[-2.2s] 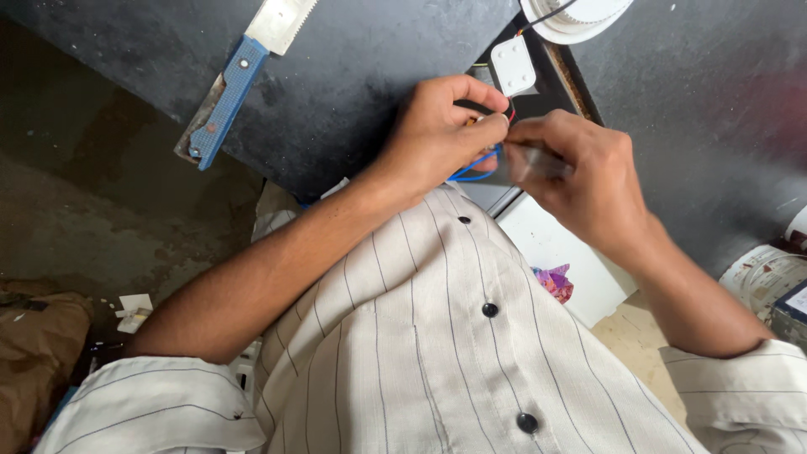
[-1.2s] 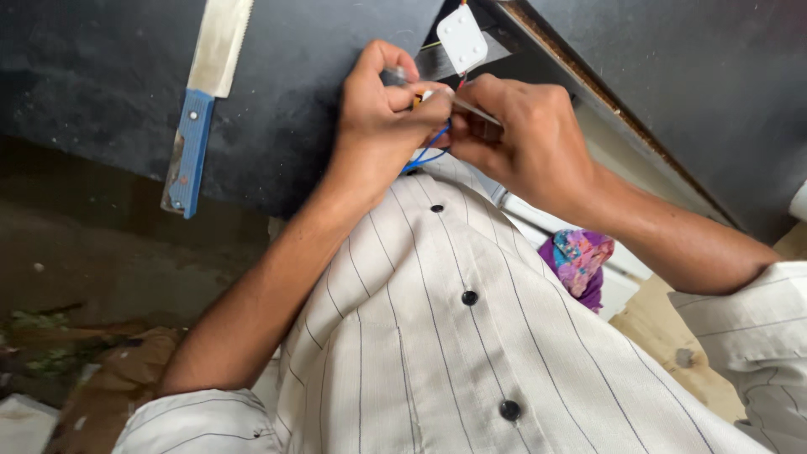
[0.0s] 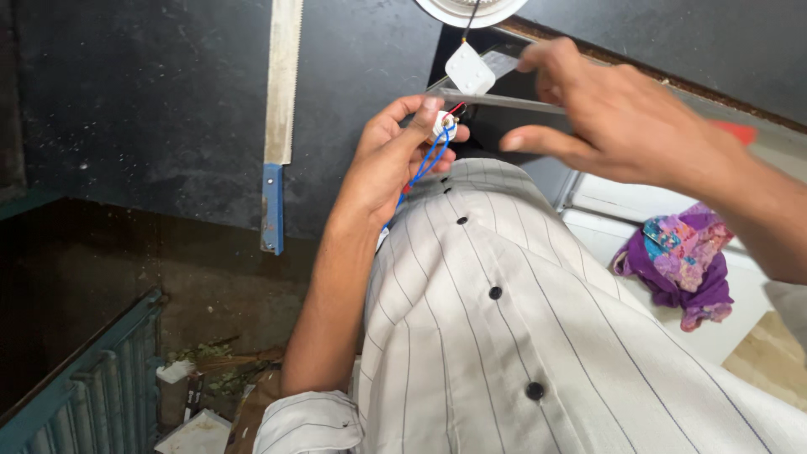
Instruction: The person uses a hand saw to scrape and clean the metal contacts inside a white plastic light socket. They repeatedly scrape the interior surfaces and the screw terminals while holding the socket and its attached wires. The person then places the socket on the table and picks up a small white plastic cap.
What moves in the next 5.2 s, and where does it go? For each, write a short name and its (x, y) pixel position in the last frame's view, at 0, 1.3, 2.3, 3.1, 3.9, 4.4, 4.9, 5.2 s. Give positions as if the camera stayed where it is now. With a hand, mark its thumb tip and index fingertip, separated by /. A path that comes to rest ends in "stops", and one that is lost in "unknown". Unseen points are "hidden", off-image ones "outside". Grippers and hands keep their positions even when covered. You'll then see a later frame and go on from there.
red-handled hand saw: (574, 111) (507, 91) (507, 96) (510, 110) (520, 149) (611, 143) (531, 116) (513, 102)
white light socket with blue wires: (444, 126) (438, 145) (440, 149) (438, 149) (441, 123) (441, 128) (438, 150) (439, 156)
left hand: (432, 101)/(444, 106) (437, 109)/(450, 140) (440, 114)/(452, 144) (437, 115)/(451, 142) (428, 113)/(433, 116) (425, 95)/(448, 120) (451, 110)/(446, 151) (461, 117)/(449, 161)
right hand: (520, 144)/(539, 69) (541, 80)/(552, 57) (548, 83)/(553, 67) (565, 112)/(555, 86) (502, 162)/(523, 187) (531, 153)/(568, 149) (586, 81)/(578, 72) (549, 63)/(551, 50)

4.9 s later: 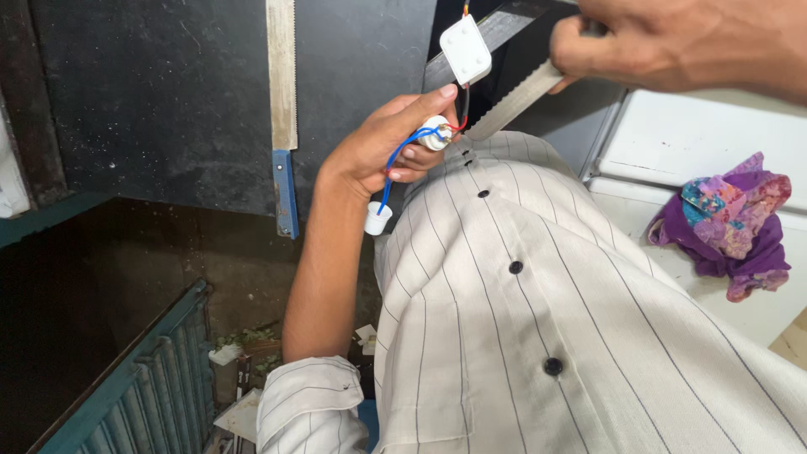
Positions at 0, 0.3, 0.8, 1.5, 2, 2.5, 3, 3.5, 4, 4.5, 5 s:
red-handled hand saw: (536, 86) (515, 72) (513, 72) (516, 79) (522, 115) (486, 44) (472, 51) (490, 49) (503, 0) outside outside
white light socket with blue wires: (435, 132) (436, 138) (436, 139) (433, 134) (416, 124) (393, 82) (371, 90) (359, 104) (343, 107) (302, 65) outside
left hand: (446, 88)/(444, 133) (456, 95)/(449, 143) (454, 95)/(445, 144) (446, 88)/(443, 134) (415, 80)/(433, 127) (365, 41)/(419, 76) (342, 54)/(389, 79) (349, 81)/(373, 90) (335, 84)/(359, 90) (283, 28)/(314, 56) outside
right hand: (596, 41)/(586, 32) (554, 23)/(555, 9) (552, 41)/(550, 20) (548, 77)/(565, 51) (504, 129)/(536, 127) (484, 65)/(517, 56) (461, 74)/(485, 48) (468, 67)/(503, 55) (501, 23)/(526, 22) outside outside

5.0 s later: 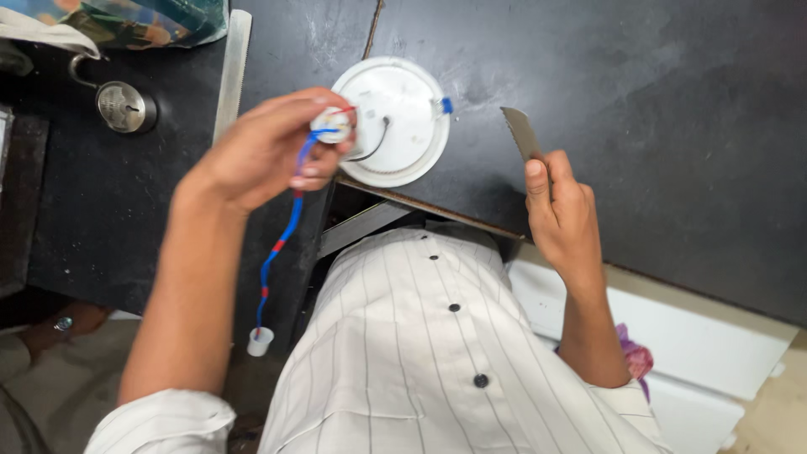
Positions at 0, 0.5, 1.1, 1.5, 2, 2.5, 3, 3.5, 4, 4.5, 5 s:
red-handled hand saw: (532, 156) (586, 143) (565, 135) (562, 160) (510, 220) (489, 172) (577, 161) (540, 141) (535, 147) (501, 147) (544, 179)
white light socket with blue wires: (332, 125) (420, 125) (419, 137) (423, 133) (426, 136) (444, 121) (431, 140) (427, 142) (427, 144) (428, 142) (429, 137)
left hand: (320, 103)/(347, 121) (428, 102)/(432, 135) (430, 113)/(429, 150) (435, 106)/(432, 147) (437, 114)/(430, 144) (447, 112)/(452, 121) (437, 120)/(444, 153) (441, 117)/(441, 155) (443, 119)/(435, 164) (444, 116)/(436, 161) (443, 110)/(436, 159)
right hand: (534, 162)/(531, 178) (497, 146)/(530, 136) (488, 148)/(514, 132) (487, 160)/(521, 158) (464, 192)/(483, 213) (473, 168)/(482, 187) (536, 164)/(521, 147) (532, 145)/(515, 132) (533, 150)/(521, 143) (525, 151)/(518, 141) (504, 172)/(509, 173)

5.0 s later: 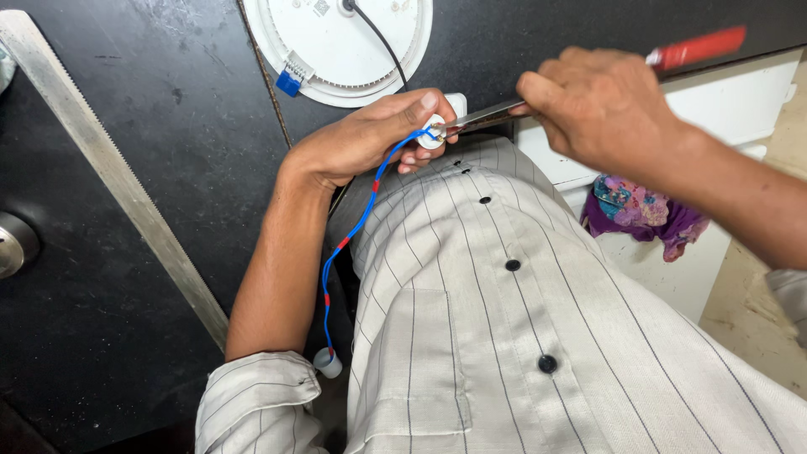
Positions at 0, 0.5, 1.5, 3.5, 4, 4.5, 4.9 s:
red-handled hand saw: (593, 83) (541, 162) (507, 141) (478, 73) (477, 90) (476, 130) (565, 93)
white light socket with blue wires: (431, 131) (437, 121) (436, 106) (400, 127) (393, 123) (393, 114) (393, 123)
left hand: (434, 96)/(450, 143) (427, 95)/(454, 120) (441, 111)/(434, 99) (434, 91)/(414, 134) (423, 82)/(402, 129) (415, 63)/(408, 121) (424, 77)/(407, 136)
right hand: (533, 99)/(543, 99) (499, 156)/(520, 163) (496, 158)/(507, 176) (512, 62)/(498, 61) (516, 102)/(527, 86) (479, 147)/(494, 152) (507, 114)/(524, 105)

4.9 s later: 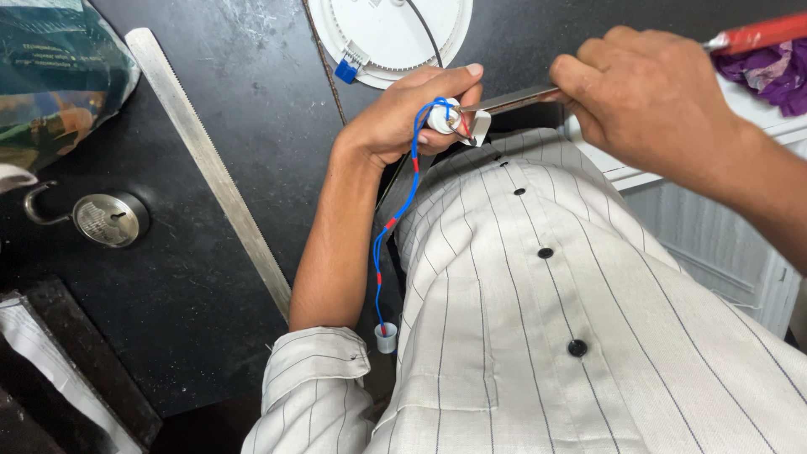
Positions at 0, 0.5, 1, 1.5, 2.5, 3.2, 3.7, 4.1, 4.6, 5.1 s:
red-handled hand saw: (630, 71) (609, 122) (626, 134) (604, 105) (624, 93) (581, 136) (535, 128) (524, 122) (601, 115) (597, 119)
left hand: (473, 68)/(458, 127) (468, 62)/(457, 121) (472, 70)/(459, 127) (475, 77)/(457, 129) (476, 82)/(453, 132) (468, 60)/(454, 121) (466, 53)/(455, 116) (466, 52)/(456, 111) (464, 61)/(451, 115) (466, 54)/(452, 106)
right hand: (564, 99)/(583, 88) (534, 125)/(569, 128) (539, 136)/(567, 132) (525, 115)/(548, 115) (537, 114)/(570, 108) (517, 132)/(539, 139) (515, 136)/(528, 148) (517, 136)/(531, 151) (540, 118)/(567, 122) (530, 120)/(564, 124)

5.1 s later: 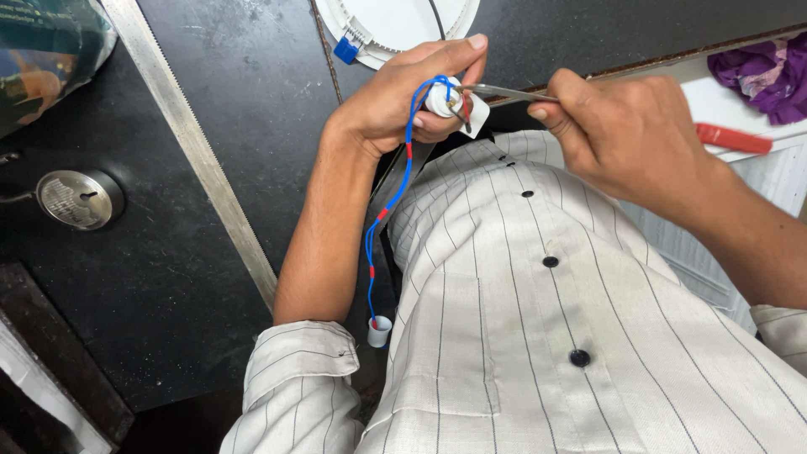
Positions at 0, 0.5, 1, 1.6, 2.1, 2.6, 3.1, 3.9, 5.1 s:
red-handled hand saw: (612, 111) (591, 120) (536, 110) (541, 104) (609, 53) outside hidden hidden hidden
white light socket with blue wires: (443, 97) (445, 91) (443, 89) (446, 76) (452, 89) (427, 142) (467, 131) (469, 109) outside
round white LED panel light with driver box: (398, 18) (398, 18) (398, 18) (398, 18) (398, 18) (398, 18) outside outside outside
left hand: (472, 39)/(455, 94) (472, 30)/(460, 84) (469, 29)/(458, 81) (458, 11)/(461, 61) (475, 26)/(468, 80) (423, 80)/(444, 111) (529, 106)/(446, 65) (489, 129)/(453, 94) (523, 12)/outside
right hand: (535, 112)/(570, 117) (530, 113)/(553, 128) (522, 123)/(536, 138) (513, 114)/(528, 139) (565, 66)/(584, 93) outside (561, 75)/outside outside outside

